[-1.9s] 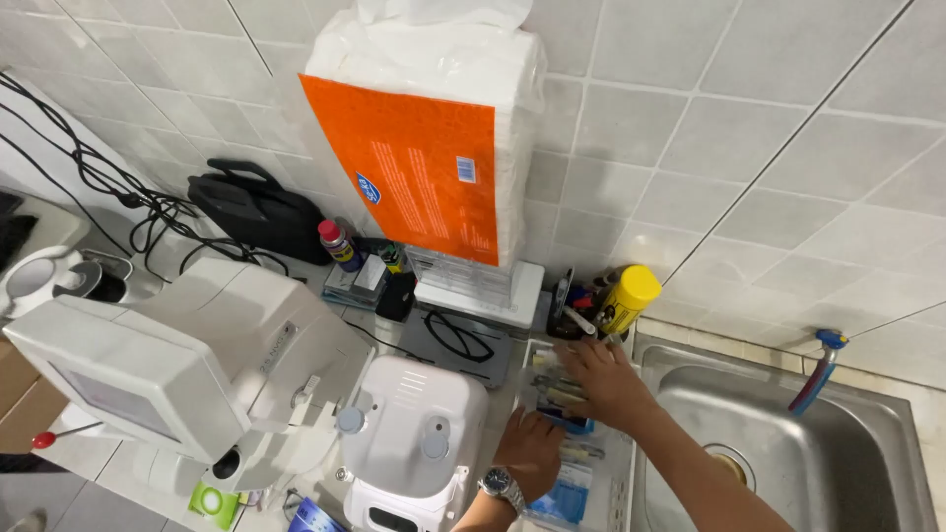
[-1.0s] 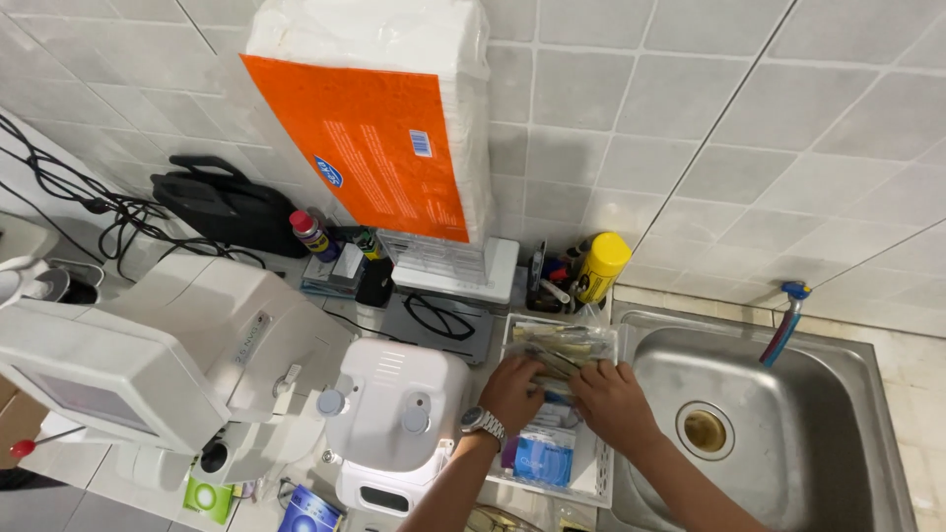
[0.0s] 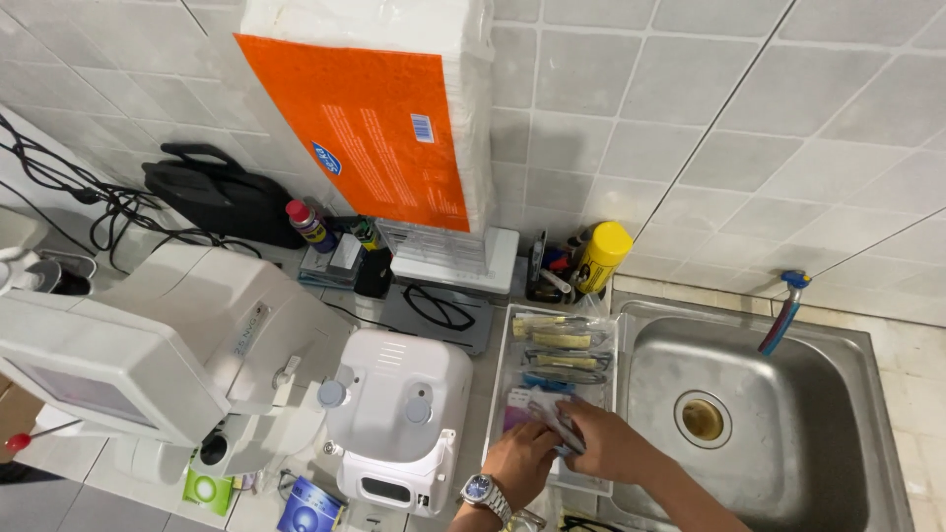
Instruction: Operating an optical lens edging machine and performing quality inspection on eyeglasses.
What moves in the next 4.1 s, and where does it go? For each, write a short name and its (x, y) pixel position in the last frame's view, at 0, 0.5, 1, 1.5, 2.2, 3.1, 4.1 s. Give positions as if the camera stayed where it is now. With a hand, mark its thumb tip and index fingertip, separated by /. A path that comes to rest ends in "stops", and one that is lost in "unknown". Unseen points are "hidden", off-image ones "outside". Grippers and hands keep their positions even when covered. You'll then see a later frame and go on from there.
light blue lens packet: (556, 423) (580, 393) (549, 380) (548, 398) (546, 425) stops
purple lens packet: (517, 414) (551, 436) (544, 457) (536, 465) (528, 453) stops
left hand: (550, 453)/(558, 443) (550, 446)/(545, 404) (530, 461)/(542, 450) (524, 430)/(523, 429) (516, 403)/(526, 381) (519, 394)/(522, 388) (531, 371)/(545, 354)
right hand: (562, 461)/(552, 427) (597, 405)/(596, 367) (576, 387)/(559, 357) (583, 422)/(556, 398) (581, 449)/(560, 411) (589, 376)/(581, 361) (591, 339)/(572, 313)

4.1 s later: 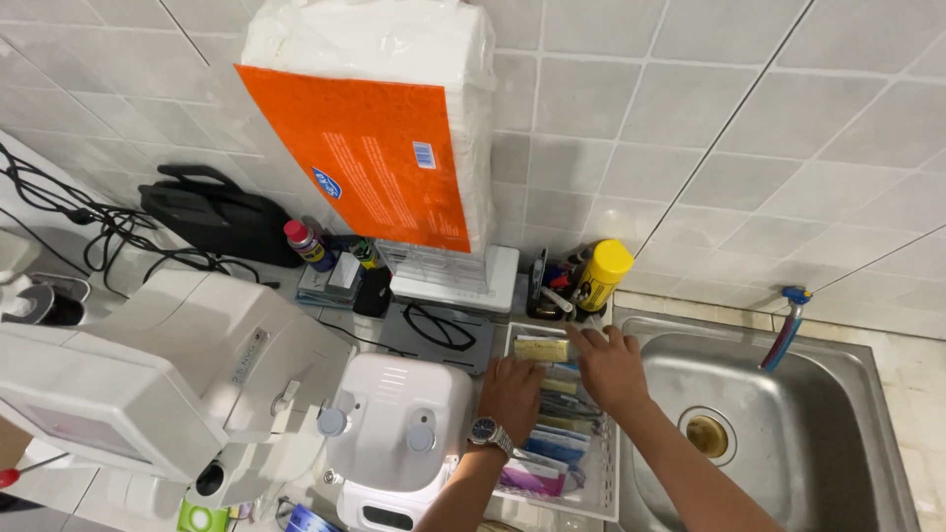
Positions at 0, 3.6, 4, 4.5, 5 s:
green lens packet with bagged frame: (204, 517) outside outside outside outside
dark blue lens packet with bagged frame: (309, 522) outside outside outside outside
left hand: (531, 391)/(544, 373) outside outside outside outside
right hand: (590, 356)/(571, 331) outside outside outside outside

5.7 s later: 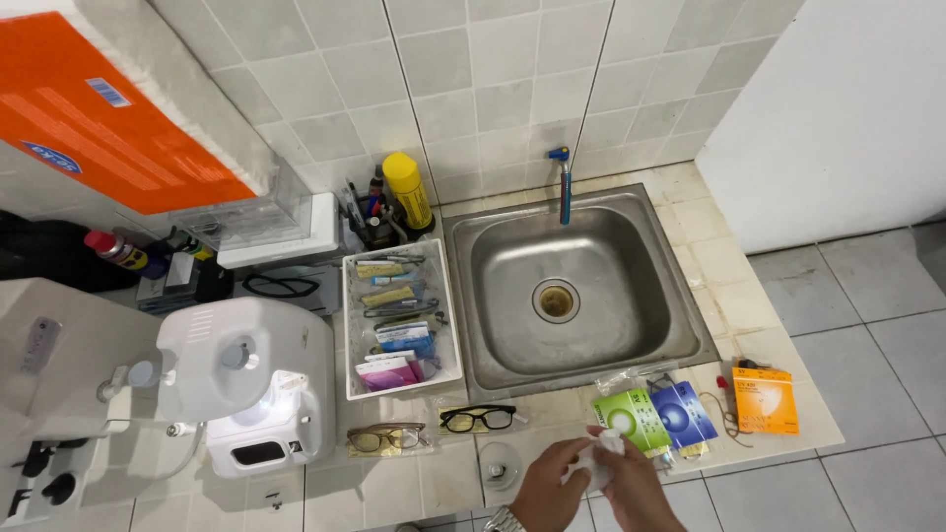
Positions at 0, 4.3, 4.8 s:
left hand: (581, 470)/(586, 441) outside outside
right hand: (598, 447)/(594, 428) outside unknown

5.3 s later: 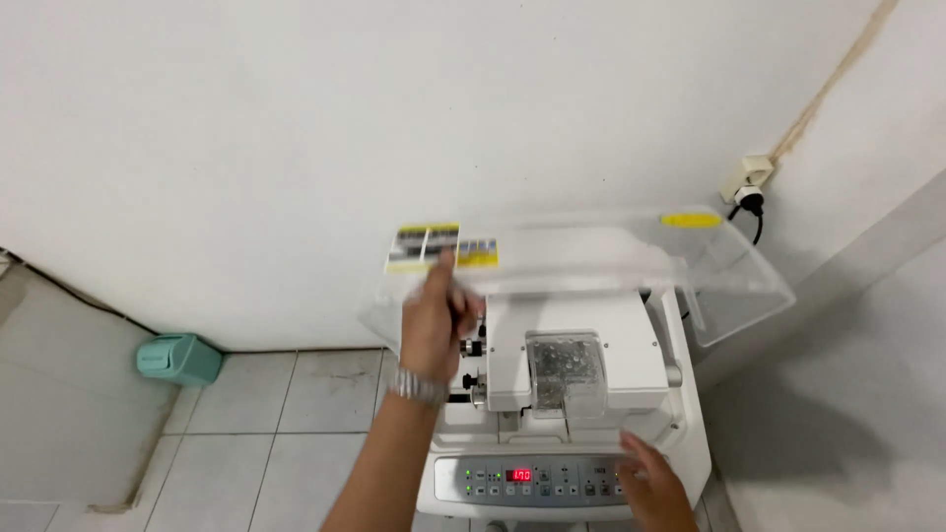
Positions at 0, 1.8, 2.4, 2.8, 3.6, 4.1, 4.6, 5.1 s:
large clear edger lid: (576, 269) (554, 218) stops
clear lens with white block: hidden (569, 382) (568, 377) (591, 458) outside outside outside outside
right hand: (623, 458)/(622, 433) (563, 395)/(575, 385) (571, 380)/(575, 396) (574, 455)/(573, 453) outside outside outside unknown

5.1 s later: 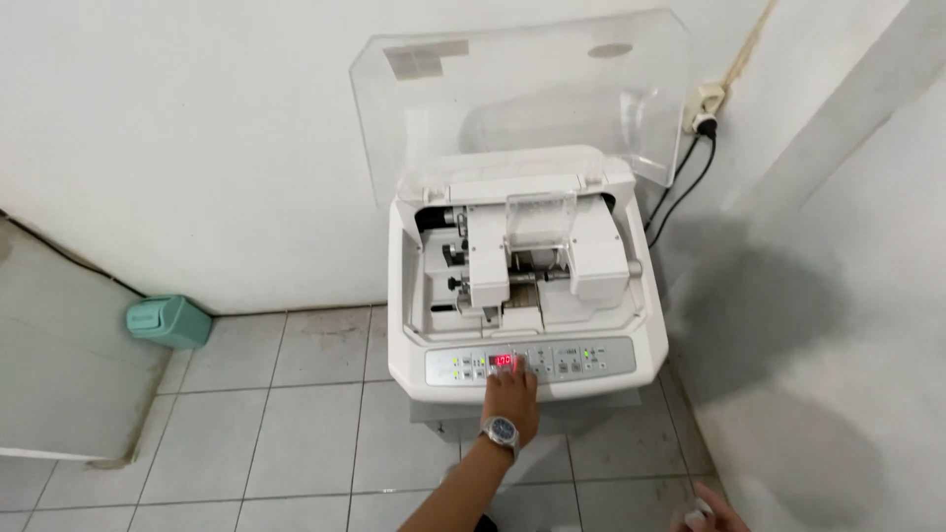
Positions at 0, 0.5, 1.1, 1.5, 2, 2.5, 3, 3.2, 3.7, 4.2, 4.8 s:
clear lens with white block: (612, 442) (628, 434) (561, 336) (549, 315) (540, 290) stops
left hand: (536, 407)/(528, 374) (461, 382)/(451, 349) (445, 333)/(443, 331) (442, 348)/(442, 351) (443, 331)/(443, 336) (441, 330)/(441, 337) (441, 331)/(439, 339) stops

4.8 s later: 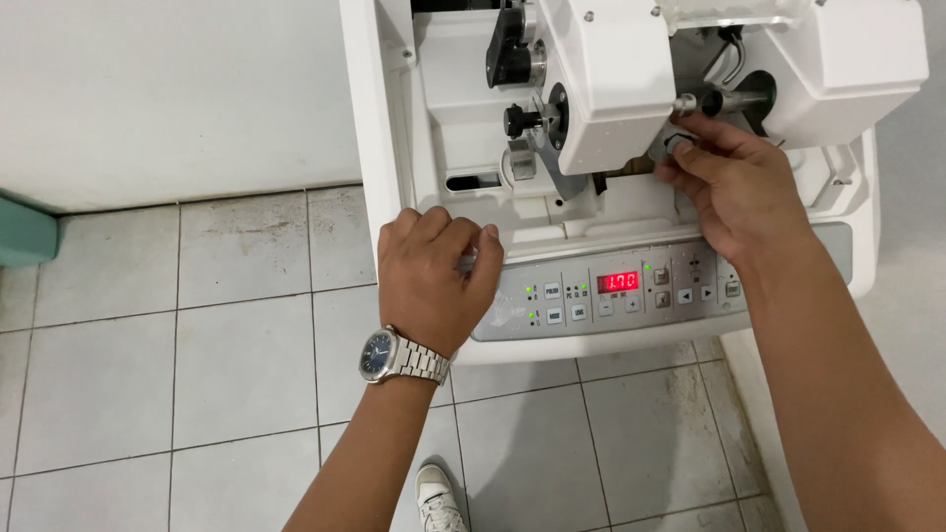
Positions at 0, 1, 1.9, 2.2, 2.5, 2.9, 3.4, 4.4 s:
right hand: (676, 148)/(676, 122) (670, 137)/(690, 128) (672, 139)/(693, 126) (669, 143)/(681, 136) (670, 141)/(690, 127) (668, 142)/(685, 126) (661, 137)/(671, 125) (671, 148)/(694, 135)

